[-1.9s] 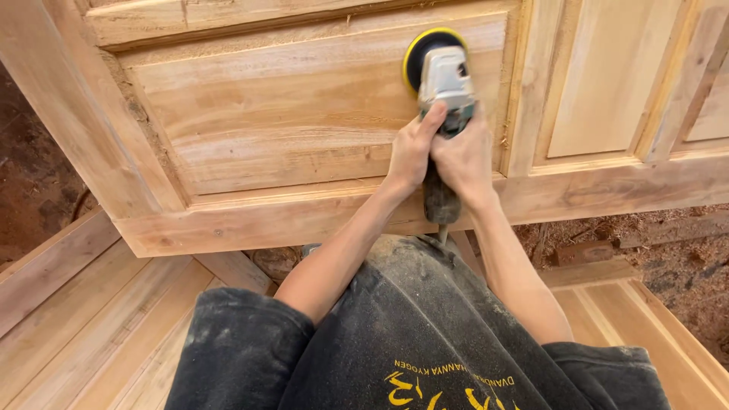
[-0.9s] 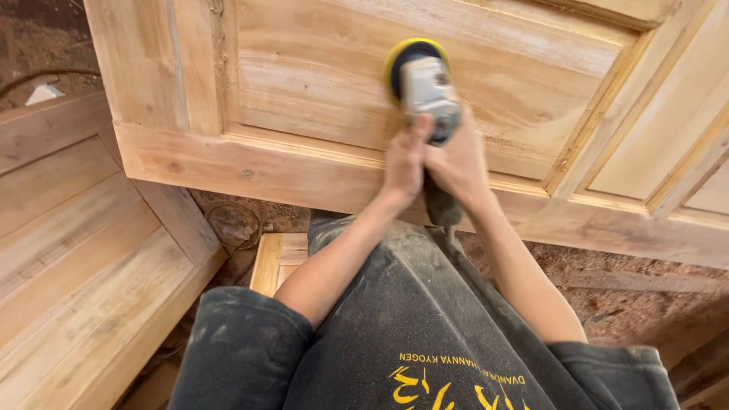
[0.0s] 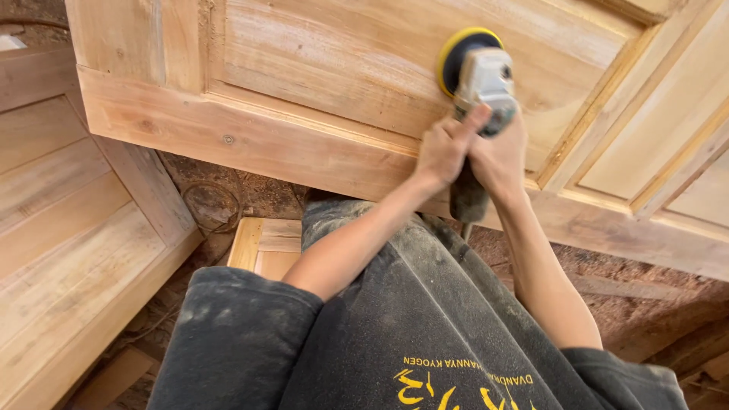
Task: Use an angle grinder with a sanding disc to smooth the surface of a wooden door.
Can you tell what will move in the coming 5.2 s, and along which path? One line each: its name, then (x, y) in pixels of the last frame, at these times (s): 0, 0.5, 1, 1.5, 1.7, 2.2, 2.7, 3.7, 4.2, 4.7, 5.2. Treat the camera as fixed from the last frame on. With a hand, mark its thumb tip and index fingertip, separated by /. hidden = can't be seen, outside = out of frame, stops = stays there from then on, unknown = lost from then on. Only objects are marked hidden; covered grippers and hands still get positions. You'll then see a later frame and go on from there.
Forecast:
angle grinder with yellow sanding disc: (486, 105) (424, 92) (500, 122) (521, 126) (521, 138) (449, 123) (350, 78) (331, 89) (344, 70) (330, 71) (321, 67)
left hand: (508, 110)/(493, 129) (415, 102)/(434, 98) (496, 136)/(500, 116) (531, 125)/(514, 133) (531, 138)/(515, 143) (449, 126)/(449, 130) (342, 85)/(362, 104) (329, 95)/(344, 107) (332, 79)/(353, 101) (320, 77)/(342, 109) (311, 74)/(339, 108)
right hand: (442, 122)/(469, 116) (398, 110)/(435, 93) (460, 136)/(486, 125) (475, 141)/(495, 125) (470, 144)/(492, 134) (422, 136)/(449, 126) (315, 103)/(371, 70) (301, 99)/(334, 93) (316, 82)/(348, 68) (290, 85)/(355, 62) (290, 81)/(329, 70)

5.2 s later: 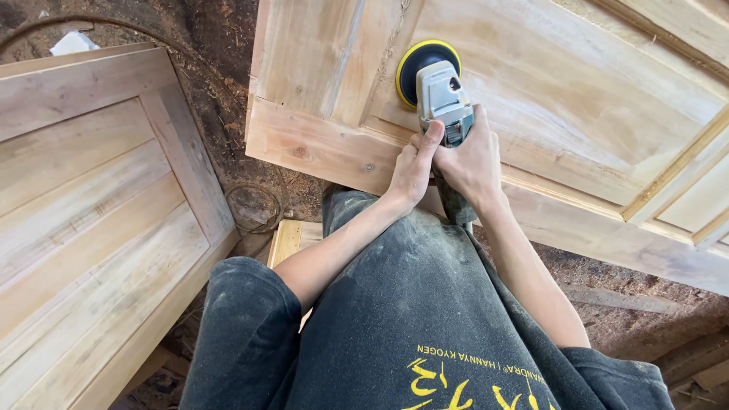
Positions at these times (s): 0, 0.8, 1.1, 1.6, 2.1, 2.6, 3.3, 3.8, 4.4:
angle grinder with yellow sanding disc: (447, 114) (479, 147) (551, 185) (555, 144) (515, 173) (521, 168) (595, 196) (597, 202) (570, 191)
left hand: (446, 125)/(441, 145) (485, 156)/(467, 164) (550, 192)/(523, 198) (562, 151)/(528, 160) (516, 183)/(491, 202) (524, 179)/(492, 196) (607, 206)/(554, 214) (611, 212)/(559, 220) (573, 199)/(529, 209)
right hand: (422, 130)/(454, 117) (451, 157)/(478, 146) (516, 181)/(538, 183) (522, 146)/(540, 145) (492, 182)/(514, 177) (497, 177)/(515, 173) (570, 199)/(583, 198) (576, 205)/(589, 208) (561, 208)/(565, 202)

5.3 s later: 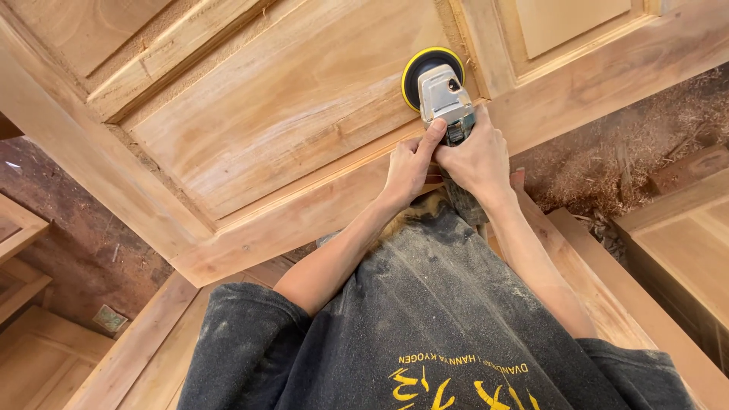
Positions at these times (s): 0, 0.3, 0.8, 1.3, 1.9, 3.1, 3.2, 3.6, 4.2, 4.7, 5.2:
angle grinder with yellow sanding disc: (450, 114) (463, 112) (421, 125) (427, 122) (437, 79) (411, 121) (420, 115) (453, 107) (457, 101) (457, 120) (433, 135)
left hand: (447, 127)/(437, 167) (460, 124)/(450, 164) (415, 134)/(427, 156) (423, 134)/(435, 160) (430, 99)/(445, 130) (403, 139)/(408, 166) (414, 130)/(417, 163) (445, 119)/(444, 149) (446, 113)/(448, 139) (444, 132)/(441, 159) (422, 142)/(429, 160)
right hand: (440, 141)/(463, 124) (453, 140)/(475, 123) (414, 153)/(439, 131) (424, 151)/(446, 128) (420, 107)/(439, 91) (399, 146)/(426, 134) (406, 137)/(432, 129) (440, 135)/(462, 127) (444, 133)/(468, 113) (446, 152)/(470, 133) (434, 171)/(455, 141)

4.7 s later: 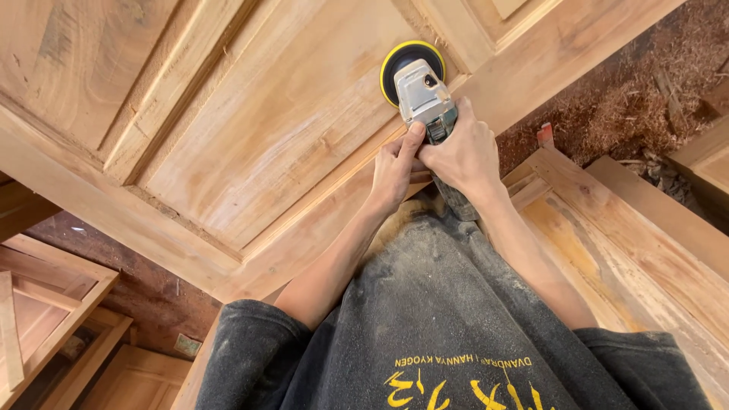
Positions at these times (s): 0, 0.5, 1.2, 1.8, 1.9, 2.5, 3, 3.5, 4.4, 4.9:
angle grinder with yellow sanding disc: (431, 109) (413, 130) (355, 156) (365, 112) (361, 120) (353, 88) (306, 127) (327, 110) (351, 63) (346, 49)
left hand: (419, 127)/(427, 151) (403, 141)/(419, 153) (352, 178)/(374, 185) (365, 137)/(386, 159) (361, 143)/(382, 166) (354, 114)/(376, 120) (307, 148)/(336, 148) (328, 133)/(352, 146) (344, 80)/(367, 118) (328, 70)/(369, 102)
right hand: (428, 146)/(448, 117) (422, 167)/(436, 129) (360, 186)/(375, 147) (361, 147)/(381, 120) (357, 150)/(381, 122) (345, 115)/(374, 94) (307, 157)/(329, 120) (314, 140)/(346, 109) (337, 87)/(357, 74) (335, 84)/(357, 59)

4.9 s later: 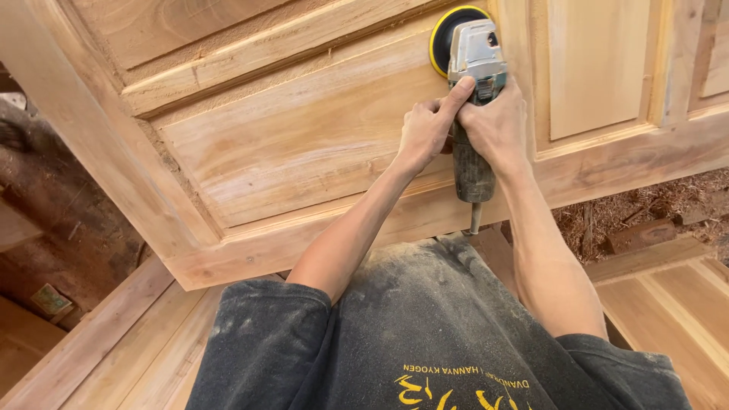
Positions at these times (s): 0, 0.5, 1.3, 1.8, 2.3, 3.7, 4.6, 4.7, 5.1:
angle grinder with yellow sanding disc: (478, 74) (416, 92) (450, 89) (264, 116) (176, 148) (400, 93) (490, 45) (474, 70) (334, 164)
left hand: (467, 85)/(463, 127) (412, 111)/(434, 141) (429, 123)/(462, 161) (251, 150)/(309, 165) (158, 179)/(218, 157) (390, 106)/(408, 145) (479, 60)/(469, 111) (463, 85)/(460, 131) (322, 179)/(347, 183)
right hand: (449, 97)/(474, 86) (403, 121)/(430, 102) (459, 121)/(466, 74) (264, 150)/(302, 104) (180, 173)/(206, 133) (382, 111)/(404, 104) (469, 71)/(493, 69) (453, 92)/(481, 91) (325, 193)/(358, 163)

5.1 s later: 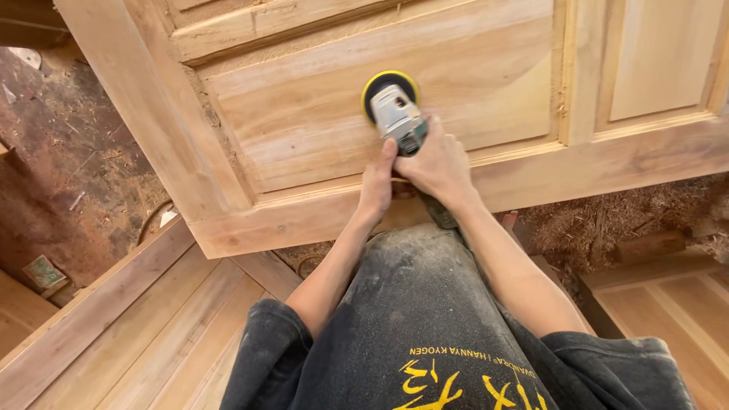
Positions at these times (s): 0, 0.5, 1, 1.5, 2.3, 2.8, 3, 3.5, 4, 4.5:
angle grinder with yellow sanding disc: (402, 126) (305, 151) (363, 160) (532, 147) (456, 159) (324, 167) (316, 171) (320, 164) stops
left hand: (397, 135)/(405, 151) (292, 168)/(313, 159) (353, 176)/(373, 197) (532, 161)/(508, 196) (447, 174)/(448, 206) (318, 185)/(347, 205) (308, 189)/(341, 205) (313, 185)/(346, 193) (308, 181)/(343, 190) (297, 186)/(336, 192)
right hand: (390, 154)/(422, 131) (299, 179)/(329, 147) (345, 180)/(382, 158) (512, 159)/(527, 156) (441, 181)/(463, 170) (308, 192)/(340, 174) (303, 197)/(334, 177) (305, 188)/(337, 167) (312, 187)/(337, 164) (305, 175)/(339, 161)

